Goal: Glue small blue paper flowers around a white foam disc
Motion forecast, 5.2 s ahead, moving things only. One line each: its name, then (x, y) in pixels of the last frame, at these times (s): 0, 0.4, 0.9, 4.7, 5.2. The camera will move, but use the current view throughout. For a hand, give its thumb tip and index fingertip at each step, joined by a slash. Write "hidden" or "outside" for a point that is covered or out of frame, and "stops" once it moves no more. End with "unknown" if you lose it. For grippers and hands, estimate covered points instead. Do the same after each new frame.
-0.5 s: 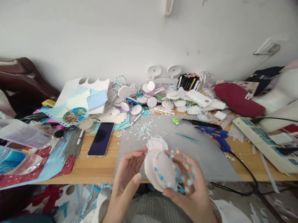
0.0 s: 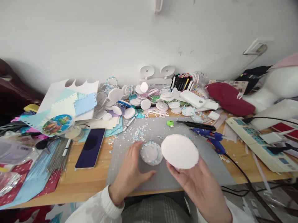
small white foam disc ornament with blue bead ring: (151, 153) (152, 147) (141, 135) stops
plain white foam disc: (180, 151) (197, 149) (181, 151) (114, 156) (117, 140)
white foam disc with blue and white decorations: (174, 167) (181, 157) (188, 147) (117, 148) (119, 133)
black utility knife: (197, 125) (197, 125) (197, 125) (228, 132) (198, 147)
left hand: (152, 170)/(144, 143) (148, 157)/(145, 137) (144, 148)/(135, 126) (103, 142)/(114, 142) (106, 129)/(116, 131)
right hand: (198, 148)/(186, 143) (212, 148)/(201, 144) (192, 153)/(189, 144) (220, 144)/(223, 143) unknown

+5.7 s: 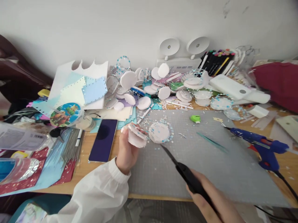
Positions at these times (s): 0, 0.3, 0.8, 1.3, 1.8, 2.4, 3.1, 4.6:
plain white foam disc: (136, 139) (137, 140) (138, 142) (136, 140) (149, 145) (151, 147) hidden (158, 171)
white foam disc with blue and white decorations: (138, 131) (140, 132) (143, 136) (141, 135) (156, 136) (157, 140) hidden (162, 163)
black utility knife: (192, 181) (172, 172) (177, 169) (169, 162) (195, 168) (195, 167) (204, 169) (208, 194)
left hand: (125, 126)/(135, 126) (128, 129)/(137, 128) (133, 134)/(139, 129) (135, 135)/(137, 128) (160, 158)/(147, 128) (155, 154)/(152, 130) unknown
right hand: (188, 192)/(179, 167) (174, 181)/(165, 158) (176, 174)/(164, 153) (170, 168)/(160, 151) (196, 176)/(181, 154) (195, 175)/(181, 154) (203, 177)/(187, 156) (209, 202)/(192, 181)

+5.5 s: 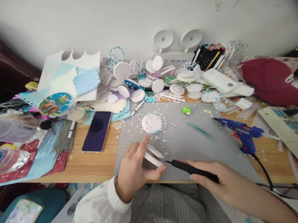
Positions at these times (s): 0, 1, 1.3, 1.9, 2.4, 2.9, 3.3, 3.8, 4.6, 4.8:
plain white foam disc: (153, 160) (142, 146) (145, 142) (147, 143) (140, 138) (145, 145) (140, 140) (153, 151) (139, 142) (139, 139)
white foam disc with blue and white decorations: (156, 152) (146, 143) (148, 140) (149, 139) (143, 135) (148, 141) (142, 137) (154, 147) (140, 140) (141, 137)
black utility knife: (191, 170) (172, 156) (176, 156) (178, 153) (168, 150) (178, 156) (171, 149) (169, 151) (167, 153) (167, 151)
left hand: (164, 166)/(149, 137) (147, 151)/(141, 133) (144, 150)/(141, 129) (151, 152)/(144, 133) (137, 140)/(138, 126) (148, 156)/(143, 131) (140, 146)/(137, 127) (150, 159)/(148, 135) (140, 150)/(134, 125) (143, 146)/(136, 123)
right hand: (191, 174)/(177, 159) (174, 165)/(163, 155) (179, 166)/(167, 154) (181, 162)/(169, 150) (170, 159)/(160, 145) (182, 165)/(170, 154) (173, 158)/(162, 146) unknown

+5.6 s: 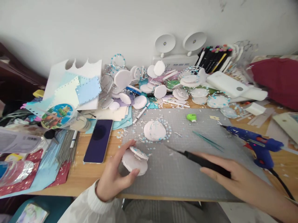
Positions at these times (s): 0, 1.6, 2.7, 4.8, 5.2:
plain white foam disc: (134, 164) (122, 125) (124, 131) hidden hidden
white foam disc with blue and white decorations: (139, 153) hidden (170, 181) (174, 176) (163, 178)
black utility knife: (203, 162) (217, 151) stops
left hand: (138, 169)/(134, 142) (127, 131)/(122, 120) (164, 180)/(159, 190) (127, 219)/(134, 176) (173, 215)/(167, 157)

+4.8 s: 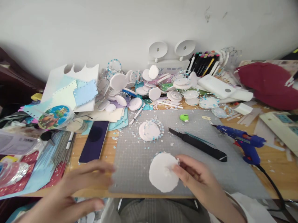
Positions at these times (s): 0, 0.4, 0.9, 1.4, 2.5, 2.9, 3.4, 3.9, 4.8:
white foam disc with blue and white decorations: (164, 172) (152, 173) (139, 155) (145, 159) (145, 160) (148, 164) (150, 168) (149, 164) (147, 164)
black utility knife: (200, 146) (200, 146) (196, 137) (166, 169) (163, 167) (168, 167) (171, 171) (180, 174) (169, 163)
left hand: (118, 213)/(126, 173) (160, 208)/(156, 154) (146, 185)/(145, 141) (154, 175)/(148, 145) (153, 169)/(145, 145) (155, 173)/(149, 147) (158, 182)/(152, 151) stops
right hand: (172, 165)/(176, 175) (187, 163)/(180, 167) (201, 146)/(198, 136) (176, 181)/(168, 170) (170, 177)/(163, 167) (175, 176)/(167, 168) (180, 180)/(172, 171) (189, 183)/(177, 174) (174, 174)/(167, 162)

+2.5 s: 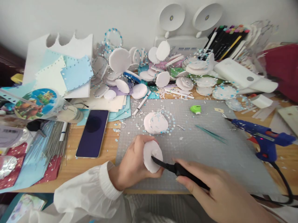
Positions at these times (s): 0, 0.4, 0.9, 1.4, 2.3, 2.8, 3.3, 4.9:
white foam disc with blue and white decorations: (153, 156) (157, 162) (159, 165) (157, 161) (156, 161) (157, 166) (163, 173) (160, 170)
black utility knife: (183, 172) (192, 174) (196, 180) (204, 181) (187, 168) (190, 172) (199, 184) hidden
left hand: (161, 166)/(153, 140) (164, 171)/(160, 143) (168, 180)/(161, 147) (166, 178)/(160, 146) (167, 181)/(160, 146) (164, 191)/(165, 153) (170, 203)/(169, 160) (164, 205)/(168, 159)
right hand: (182, 176)/(172, 163) (190, 177)/(178, 166) (196, 182)/(184, 169) (204, 183)/(189, 171) (187, 172)/(177, 158) (189, 175)/(178, 163) (199, 187)/(185, 174) unknown

